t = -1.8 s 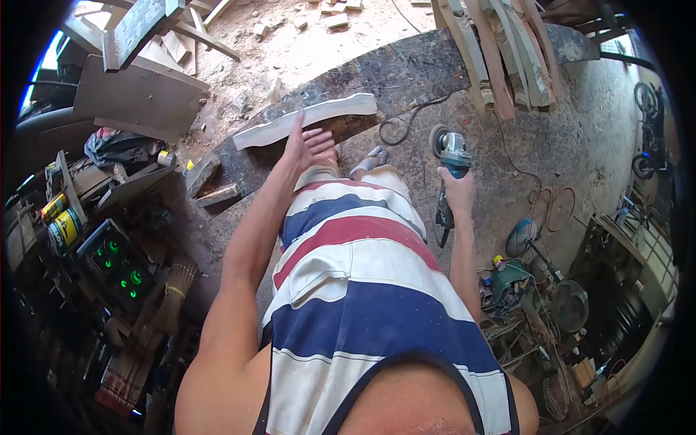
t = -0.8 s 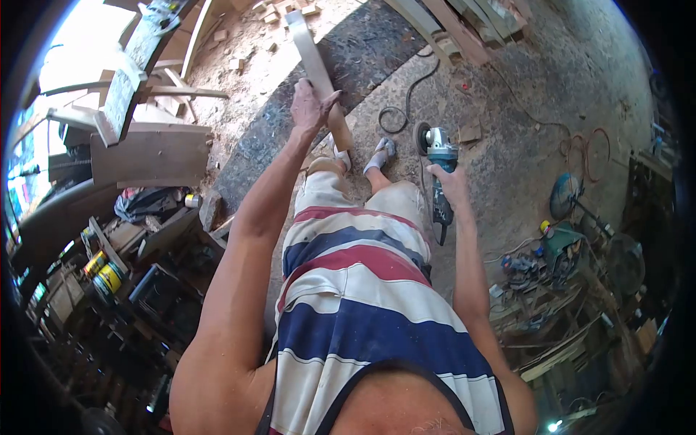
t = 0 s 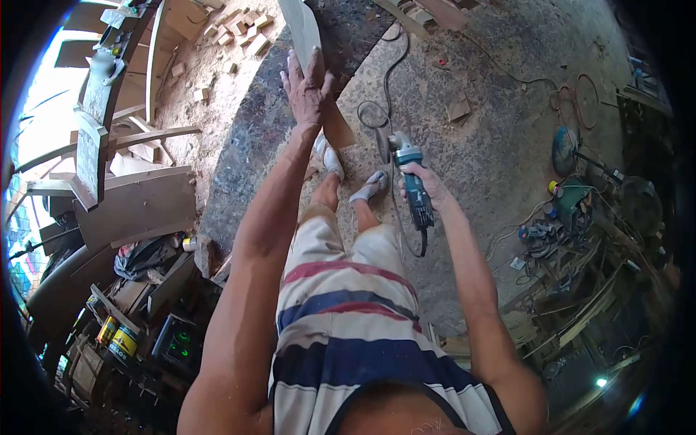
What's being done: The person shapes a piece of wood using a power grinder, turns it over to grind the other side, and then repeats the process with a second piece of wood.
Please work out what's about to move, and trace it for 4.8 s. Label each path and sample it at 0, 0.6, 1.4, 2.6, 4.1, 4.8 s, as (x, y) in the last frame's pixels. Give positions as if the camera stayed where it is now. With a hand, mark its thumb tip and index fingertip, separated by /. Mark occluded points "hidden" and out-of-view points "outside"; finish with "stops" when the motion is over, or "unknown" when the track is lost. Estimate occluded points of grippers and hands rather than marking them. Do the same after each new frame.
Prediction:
curved pale wooden piece: (314, 65) (312, 66) (322, 82) stops
teal angle grinder: (414, 183) (405, 159) (398, 176) (400, 178) (396, 174) (396, 170)
left hand: (333, 72)/(316, 48) (320, 63)/(286, 45) (337, 66)/(298, 44) stops
right hand: (406, 166)/(402, 178) (392, 153)/(393, 160) (384, 165)/(386, 175) (386, 169)/(387, 181) (382, 166)/(385, 178) (380, 160)/(385, 173)

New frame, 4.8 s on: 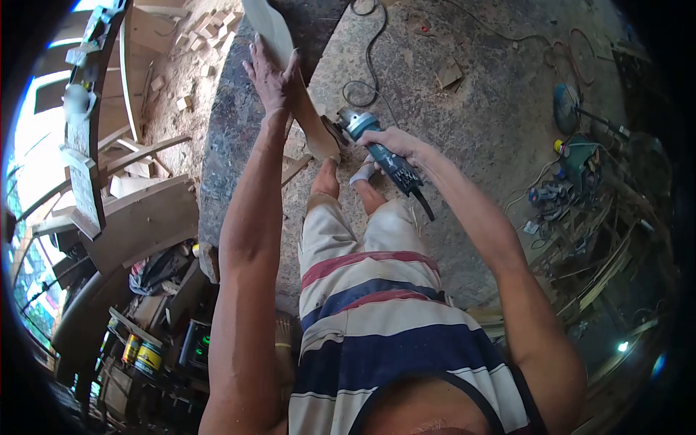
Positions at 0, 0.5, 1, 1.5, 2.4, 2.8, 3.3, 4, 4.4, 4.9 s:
teal angle grinder: (381, 150) (386, 154) (381, 153) (379, 148) (373, 148) (385, 164) (382, 169) (379, 184) (375, 192) (375, 191)
right hand: (362, 142)/(370, 155) (364, 148)/(374, 160) (361, 143)/(370, 156) (358, 141)/(369, 157) (356, 138)/(363, 148) (371, 157)/(376, 167) (366, 162)/(371, 172) (367, 176)/(368, 184) (365, 184)/(364, 190) (364, 177)/(364, 183)

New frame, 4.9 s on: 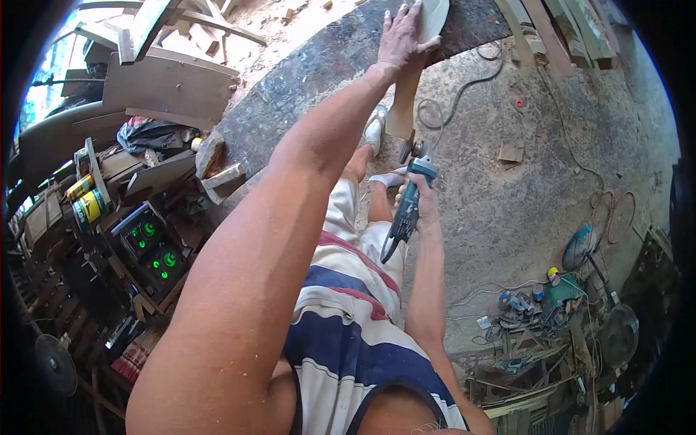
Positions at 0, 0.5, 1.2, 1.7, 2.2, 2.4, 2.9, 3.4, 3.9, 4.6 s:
curved pale wooden piece: (414, 59) (417, 57) (411, 51) (352, 60) (348, 38) (362, 59) (388, 76) (391, 74) (387, 75) (386, 72)
teal angle grinder: (411, 195) (414, 192) (470, 216) (469, 224) (486, 233) (481, 209) (439, 157) (425, 133) stops
left hand: (442, 42)/(415, 3) (443, 41)/(417, 1) (411, 80)/(395, 43) (341, 77)/(323, 72) (362, 46)/(335, 40) (373, 74)/(356, 58) (409, 88)/(416, 58) (411, 78)/(416, 59) stops
right hand: (412, 176)/(406, 182) (415, 173)/(408, 180) (473, 201)/(465, 208) (471, 205)/(464, 214) (492, 209)/(483, 219) (485, 192)/(476, 201) (454, 141)/(435, 146) (439, 115)/(421, 119) stops

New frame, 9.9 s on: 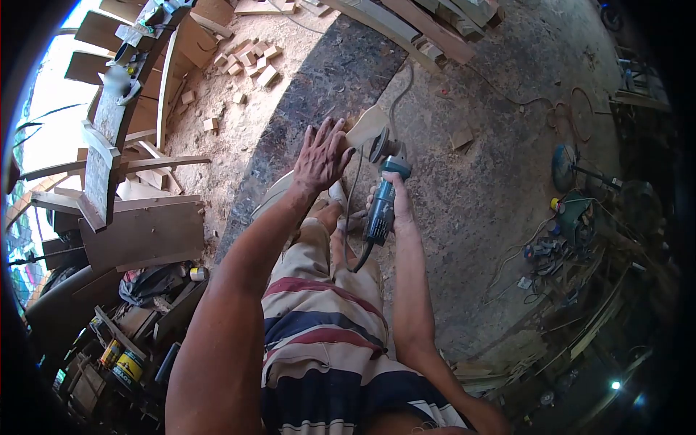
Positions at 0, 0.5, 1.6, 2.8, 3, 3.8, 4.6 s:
curved pale wooden piece: (328, 154) (329, 155) (300, 149) (289, 163) stops
teal angle grinder: (386, 191) (391, 193) (445, 219) (409, 207) (410, 207) (411, 205) (415, 203)
left hand: (350, 151)/(341, 133) (351, 151)/(341, 133) (313, 161)/(323, 132) (297, 150)/(252, 168) stops
right hand: (387, 173)/(380, 181) (390, 174)/(382, 185) (443, 202)/(436, 211) (396, 203)/(401, 210) (397, 203)/(401, 212) (397, 204)/(405, 210) (400, 201)/(406, 207)

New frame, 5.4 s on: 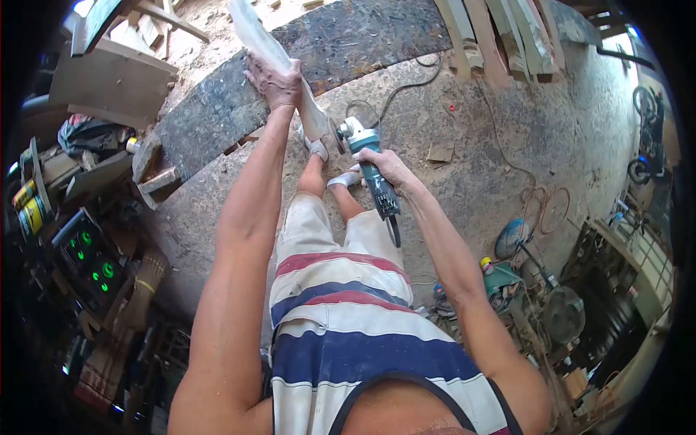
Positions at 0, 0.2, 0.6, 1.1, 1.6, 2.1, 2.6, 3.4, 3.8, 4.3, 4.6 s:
left hand: (299, 60)/(247, 53) (298, 61)/(246, 52) (300, 60)/(247, 51) (299, 62)/(248, 51) (308, 56)/(265, 31) stops

